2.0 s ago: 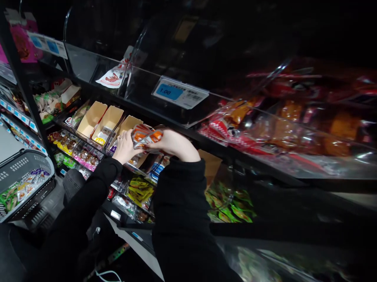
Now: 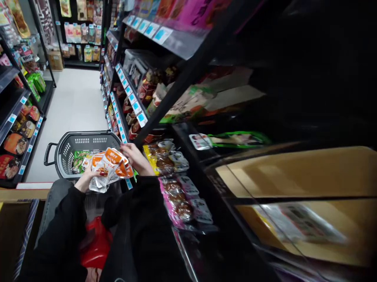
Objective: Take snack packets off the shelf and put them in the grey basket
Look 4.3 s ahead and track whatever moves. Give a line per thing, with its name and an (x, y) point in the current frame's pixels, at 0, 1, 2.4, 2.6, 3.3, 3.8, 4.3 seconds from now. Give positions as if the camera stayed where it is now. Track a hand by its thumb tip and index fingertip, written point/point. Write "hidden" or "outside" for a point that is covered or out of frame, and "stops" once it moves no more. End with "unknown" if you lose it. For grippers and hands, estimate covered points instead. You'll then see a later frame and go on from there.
bunch of orange and white snack packets: (108, 167) (107, 169) (104, 167) (104, 167) (101, 169) (102, 168) (92, 160)
orange and white snack packet: hidden hidden hidden hidden (118, 162) (126, 160) (142, 170)
left hand: (105, 173)/(101, 158) (103, 166)/(102, 160) (106, 173)/(104, 162) (106, 173)/(104, 162) (107, 175)/(105, 161) (105, 175)/(104, 160) (90, 167)/(90, 153)
right hand: (118, 147)/(122, 148) (114, 161)/(122, 155) (111, 162)/(118, 154) (113, 161)/(121, 152) (119, 157)/(123, 158) (132, 155)/(129, 156) (134, 159)/(135, 167)

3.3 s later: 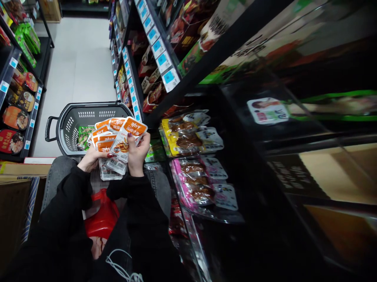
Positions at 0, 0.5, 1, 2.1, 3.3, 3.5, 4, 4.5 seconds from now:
bunch of orange and white snack packets: (106, 147) (107, 146) (95, 137) (85, 131) (95, 137) (92, 136) (89, 134) (87, 134)
orange and white snack packet: (128, 139) (138, 137) (159, 149) (158, 147) hidden hidden hidden hidden
orange and white snack packet: hidden hidden (104, 139) (93, 133) (108, 137) (116, 133) (155, 134) (132, 133)
left hand: (114, 155)/(112, 137) (111, 155)/(110, 137) (93, 145)/(92, 128) (83, 140)/(80, 122) (100, 145)/(95, 128) (97, 143)/(92, 128) (91, 141)/(87, 126) (89, 140)/(85, 126)
right hand: (129, 133)/(135, 133) (147, 130)/(142, 131) (149, 135)/(150, 145) (146, 134)/(146, 143) (109, 135)/(117, 134) (118, 131)/(125, 131) (141, 127)/(137, 133) (143, 129)/(138, 135)

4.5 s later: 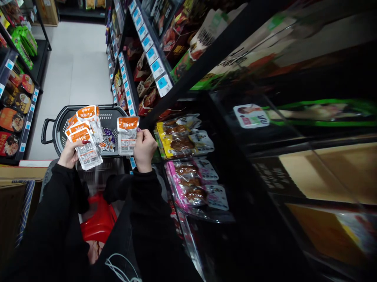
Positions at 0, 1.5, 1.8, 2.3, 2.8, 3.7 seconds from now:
orange and white snack packet: hidden (88, 149) (87, 149) (86, 150) (96, 142) (104, 136)
left hand: (86, 143)/(82, 129) (79, 133)/(82, 128) (78, 133)/(82, 126) stops
right hand: (139, 132)/(134, 138) (93, 147)/(92, 136) (96, 143)/(92, 135) (92, 143)/(95, 144) (105, 139)/(105, 142) (114, 136)/(112, 137)

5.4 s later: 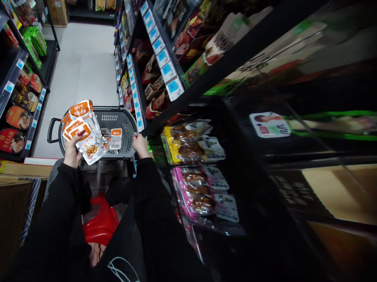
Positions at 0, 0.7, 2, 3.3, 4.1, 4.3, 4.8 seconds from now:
bunch of orange and white snack packets: (83, 132) (101, 141) (88, 132) (92, 131) (87, 131) stops
orange and white snack packet: hidden (111, 131) (147, 143) hidden hidden hidden hidden
orange and white snack packet: hidden hidden hidden (100, 143) (138, 138) (146, 139) (126, 145)
left hand: (83, 133)/(76, 122) (103, 143)/(99, 132) (86, 131)/(81, 123) (95, 134)/(90, 125) (86, 130)/(81, 122) stops
right hand: (133, 135)/(130, 136) (111, 137)/(117, 136) (138, 136)/(134, 137) (97, 145)/(110, 134) (130, 132)/(127, 136) (134, 132)/(133, 138) (130, 139)/(133, 142)

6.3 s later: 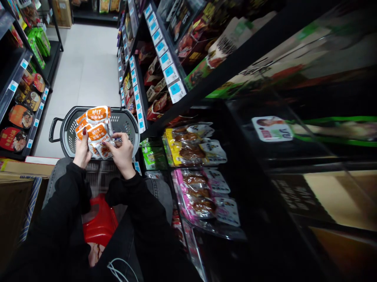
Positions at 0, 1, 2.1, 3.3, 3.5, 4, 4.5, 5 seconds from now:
bunch of orange and white snack packets: (94, 129) (88, 128) (94, 131) (98, 137) (98, 136) (86, 128) (80, 126) (84, 127)
orange and white snack packet: (101, 141) (148, 138) hidden hidden hidden hidden hidden hidden
orange and white snack packet: hidden hidden hidden (102, 149) (102, 149) (94, 143) (114, 137) (146, 131)
left hand: (86, 129)/(90, 121) (79, 127)/(81, 120) (87, 129)/(89, 123) (96, 139)/(96, 133) (95, 138)/(95, 132) (84, 133)/(84, 128) (76, 129)/(77, 124) (80, 130)/(80, 124)
right hand: (105, 141)/(111, 138) (136, 132)/(133, 141) (115, 133)/(122, 127) (104, 147)/(105, 132) (105, 146)/(107, 129) (95, 146)/(107, 137) (122, 137)/(123, 138) (135, 132)/(137, 140)

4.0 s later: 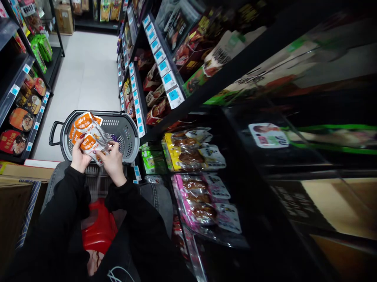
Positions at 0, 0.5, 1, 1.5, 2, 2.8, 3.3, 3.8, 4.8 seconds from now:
orange and white snack packet: (94, 146) (114, 142) (146, 136) (149, 138) (148, 138) (150, 139) (149, 139) (147, 139) (123, 151)
left hand: (84, 137)/(84, 132) (76, 133)/(78, 128) (80, 133)/(81, 128) stops
right hand: (95, 150)/(107, 141) (122, 141)/(123, 143) (135, 136)/(137, 145) (131, 139)/(135, 150) (129, 139)/(134, 149) (134, 138)/(135, 150) (130, 144)/(134, 151) (130, 143)/(134, 150) (127, 148)/(130, 154)

